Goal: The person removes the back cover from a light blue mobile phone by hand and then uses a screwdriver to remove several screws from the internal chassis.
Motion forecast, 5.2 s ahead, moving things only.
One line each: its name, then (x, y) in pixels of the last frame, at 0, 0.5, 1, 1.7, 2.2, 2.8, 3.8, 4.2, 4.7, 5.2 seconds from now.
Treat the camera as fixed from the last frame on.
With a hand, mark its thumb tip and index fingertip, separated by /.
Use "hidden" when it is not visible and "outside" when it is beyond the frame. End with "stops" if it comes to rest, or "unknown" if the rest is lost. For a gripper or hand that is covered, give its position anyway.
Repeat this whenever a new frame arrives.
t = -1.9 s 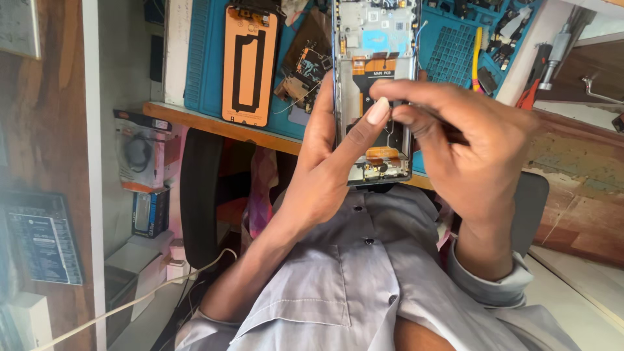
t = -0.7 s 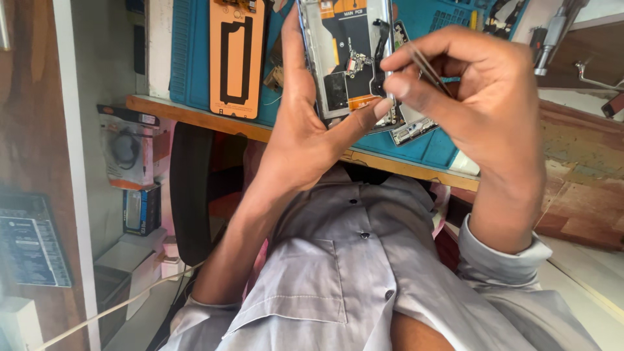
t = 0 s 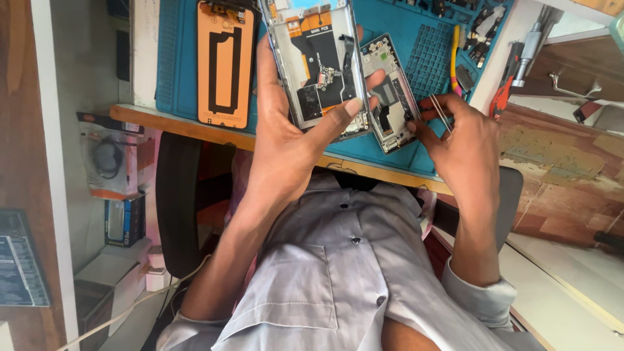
phone chassis with blue patch and orange flex cables: (317, 54) (301, 56) (293, 52) (343, 92) (302, 51) (295, 36) (288, 48) (293, 52) (299, 53) (298, 60)
light blue phone display frame with green sticker: (389, 95) (389, 97) (404, 95) (477, 71) (441, 83) (428, 91) (423, 88) (418, 91) (417, 92) (427, 92)
metal tweezers: (442, 113) (432, 113) (449, 111) (535, 119) (496, 139) (484, 138) (474, 137) (475, 138) (475, 138) (482, 141)
left hand: (356, 104)/(302, 26) (343, 102)/(289, 27) (336, 99)/(280, 26) (369, 196)/(322, 40) (362, 152)/(275, 4) (367, 130)/outside (363, 118)/outside (362, 117)/outside (359, 117)/(291, 1) (364, 129)/outside
right hand: (412, 123)/(426, 107) (423, 125)/(421, 118) (438, 124)/(437, 118) (525, 171)/(502, 129) (503, 195)/(475, 131) (475, 167)/(469, 145) (464, 155)/(472, 146) (465, 156)/(473, 152) (467, 156)/(474, 156) (471, 158)/(477, 157)

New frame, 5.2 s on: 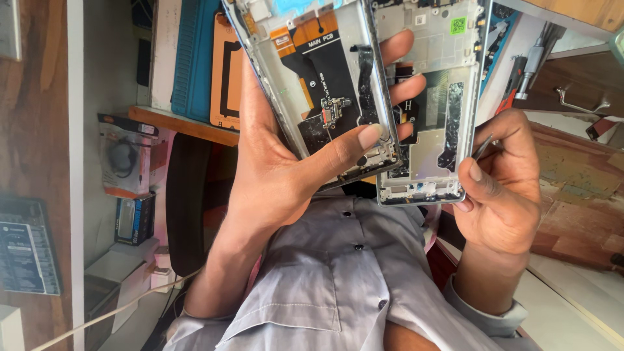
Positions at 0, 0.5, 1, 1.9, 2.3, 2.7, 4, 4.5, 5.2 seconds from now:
phone chassis with blue patch and orange flex cables: (316, 66) (320, 63) (322, 65) (325, 68) (320, 68) (316, 71) (304, 72) (289, 70) (301, 73)
light blue phone display frame with green sticker: (432, 100) (429, 100) (423, 103) (420, 103) (420, 103) (417, 102) (418, 99) (420, 95) (403, 105)
left hand: (373, 129)/(319, 14) (377, 129)/(321, 13) (379, 125)/(326, 12) (374, 128)/(327, 17) (372, 128)/(321, 20) (371, 130)/(316, 23) (361, 136)/(304, 18) (357, 132)/(293, 30) (360, 124)/(314, 58)
right hand: (472, 163)/(479, 163) (477, 162)/(478, 158) (474, 162)/(474, 156) (470, 158)/(471, 155) (470, 159)/(473, 156) (467, 159)/(469, 153) (478, 154)/(477, 154) (474, 156)/(475, 151) (454, 167)/(460, 155)

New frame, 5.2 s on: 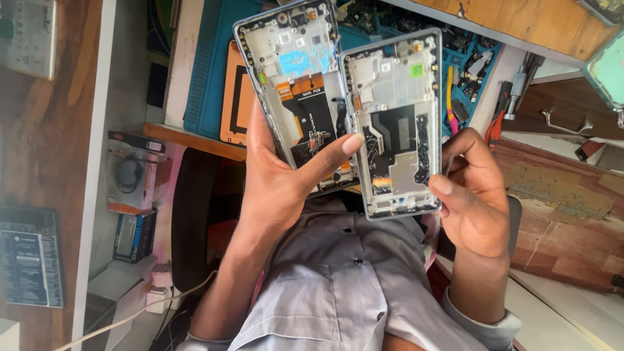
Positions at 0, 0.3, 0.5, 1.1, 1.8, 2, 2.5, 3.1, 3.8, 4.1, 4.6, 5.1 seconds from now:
phone chassis with blue patch and orange flex cables: (302, 99) (326, 107) (335, 110) (372, 142) (373, 144) (357, 141) hidden hidden (331, 127) (352, 137) (333, 121) (331, 128)
light blue phone display frame with green sticker: (394, 125) (409, 144) (414, 151) (451, 143) (409, 154) (388, 147) (365, 142) (258, 115) (297, 147) (309, 162) (286, 156) (287, 162)
metal tweezers: hidden hidden hidden hidden hidden hidden (405, 121) (401, 157) (397, 193) (432, 211) (432, 166) (421, 178)
silver phone battery: hidden hidden hidden hidden (351, 130) (355, 130) (364, 130) (372, 129) (393, 140) (473, 148) (447, 158) (366, 196)
left hand: (355, 143)/(313, 86) (372, 161)/(334, 90) (379, 165)/(346, 102) (391, 173)/(374, 109) (406, 179)/(387, 111) (395, 170)/(382, 109) (386, 160)/(363, 106) (303, 128)/(253, 79) (326, 178)/(280, 93) (321, 204)/(308, 95) (298, 184)/(308, 78) (298, 197)/(295, 81)
right hand: (442, 180)/(448, 170) (401, 183)/(413, 133) (399, 166)/(412, 121) (451, 138)/(457, 107) (401, 150)/(421, 121) (384, 143)/(425, 102) (386, 122)/(396, 101) (360, 144)/(403, 120) (398, 146)/(393, 130) (497, 166)/(472, 119) (418, 156)/(428, 127) (353, 166)/(349, 149)

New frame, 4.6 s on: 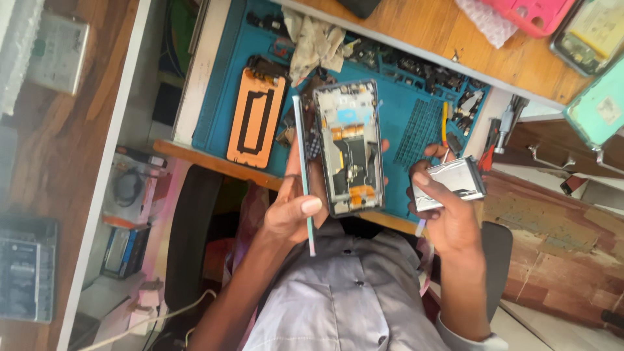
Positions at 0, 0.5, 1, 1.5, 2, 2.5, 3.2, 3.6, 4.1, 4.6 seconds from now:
phone chassis with blue patch and orange flex cables: (349, 146) (344, 152) (311, 141) (314, 144) (324, 150) (317, 145) (219, 128) (242, 138) (237, 140) (235, 139)
light blue phone display frame with green sticker: (304, 175) (303, 181) (266, 165) (269, 166) (290, 175) (291, 175) (192, 155) (228, 154) (222, 156) (220, 153)
metal tweezers: (434, 190) (424, 201) (413, 212) (402, 223) (429, 166) (407, 160) (356, 122) (415, 117) (401, 132) (345, 151)
silver phone battery: (449, 183) (374, 216) (380, 231) (411, 185) (388, 154) (358, 159) (322, 121) (386, 124) (370, 134) (310, 152)
left hand: (317, 203)/(325, 106) (314, 214)/(312, 107) (277, 187)/(281, 93) (278, 190)/(316, 125) (308, 205)/(291, 104) (309, 205)/(292, 104) (224, 176)/(195, 107) (260, 173)/(214, 113) (252, 173)/(216, 112) (247, 164)/(215, 119)
right hand: (421, 180)/(430, 154) (363, 188)/(360, 171) (358, 207)/(360, 198) (395, 184)/(401, 159) (405, 154)/(402, 149) (380, 158)/(380, 153) (334, 119)/(334, 121) (401, 117)/(399, 122) (386, 130)/(384, 133) (323, 152)/(322, 148)

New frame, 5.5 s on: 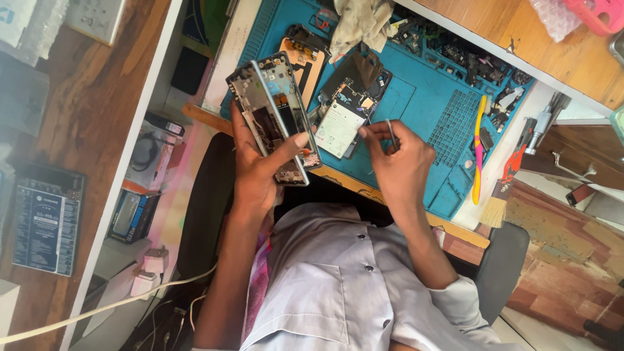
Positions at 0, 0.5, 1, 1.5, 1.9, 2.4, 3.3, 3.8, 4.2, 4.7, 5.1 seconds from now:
phone chassis with blue patch and orange flex cables: (290, 109) hidden hidden hidden hidden (477, 111) stops
light blue phone display frame with green sticker: (267, 124) (365, 96) (376, 99) (370, 101) (370, 106) (358, 110) (387, 149) (390, 149) (393, 150) (401, 143) (382, 115)
metal tweezers: (392, 136) (444, 128) (452, 122) (465, 119) (467, 120) (528, 132) (607, 167) stops
pink phone case: (597, 15) (597, 15) (597, 15) (597, 15) (597, 15) (597, 15) outside (547, 10) (544, 19) stops
bubble wrap pouch: (556, 18) (556, 18) (556, 18) (556, 18) (556, 18) (556, 18) (556, 18) (556, 18) outside outside (529, 191)
left hand: (303, 141)/(255, 88) (379, 134)/(344, 50) (377, 136)/(351, 62) (374, 143)/(340, 70) (373, 144)/(342, 67) (372, 147)/(327, 64) (386, 197)/(388, 110) (389, 193)/(380, 99) (395, 192)/(384, 90) (413, 186)/(384, 78) (369, 149)/(384, 71)
right hand: (364, 130)/(371, 129) (402, 120)/(403, 119) (397, 112)/(396, 109) (394, 110)/(398, 104) (391, 113)/(398, 107) (432, 119)/(448, 105) (573, 10)/outside (499, 31)/(564, 6) (584, 7)/outside outside (589, 261)/(539, 154)

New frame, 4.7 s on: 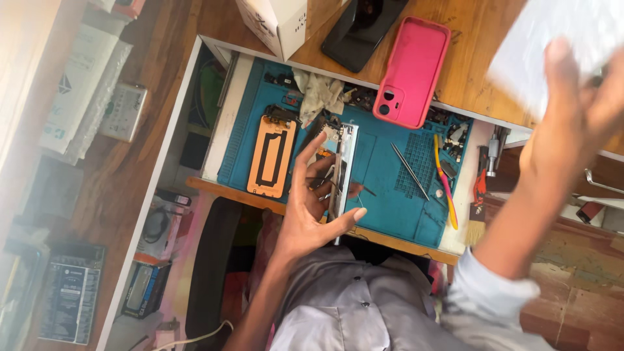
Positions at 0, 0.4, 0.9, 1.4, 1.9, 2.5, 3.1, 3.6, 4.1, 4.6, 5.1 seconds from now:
phone chassis with blue patch and orange flex cables: (327, 146) (327, 146) (327, 146) (327, 146) (327, 146) (327, 146) (327, 146) (325, 167) (327, 157) (328, 162) (333, 166)
light blue phone display frame with green sticker: (342, 180) (317, 163) (309, 173) (318, 177) (348, 187) (389, 197) (390, 214) (397, 200) (396, 193) stops
bubble wrap pouch: (556, 44) (471, 200) (410, 219) (378, 222) (373, 216) (393, 216) (393, 218) (396, 200) (394, 192) (396, 188) (396, 193)
left hand: (359, 213)/(320, 136) (307, 190)/(316, 132) (318, 174)/(330, 137) (332, 174)/(282, 110) (362, 199)/(340, 129) (385, 194)/(375, 129) (377, 198)/(374, 154) (334, 185)/(307, 142) (336, 192)/(310, 135) (337, 196)/(301, 138) (344, 198)/(303, 140)
right hand: (554, 75)/(606, 30) (499, 245)/(447, 169) (394, 247)/(406, 181) (361, 249)/(381, 191) (356, 250)/(362, 180) (410, 225)/(360, 186) (410, 231)/(367, 186) (408, 183)/(399, 174) (413, 179)/(406, 170) stops

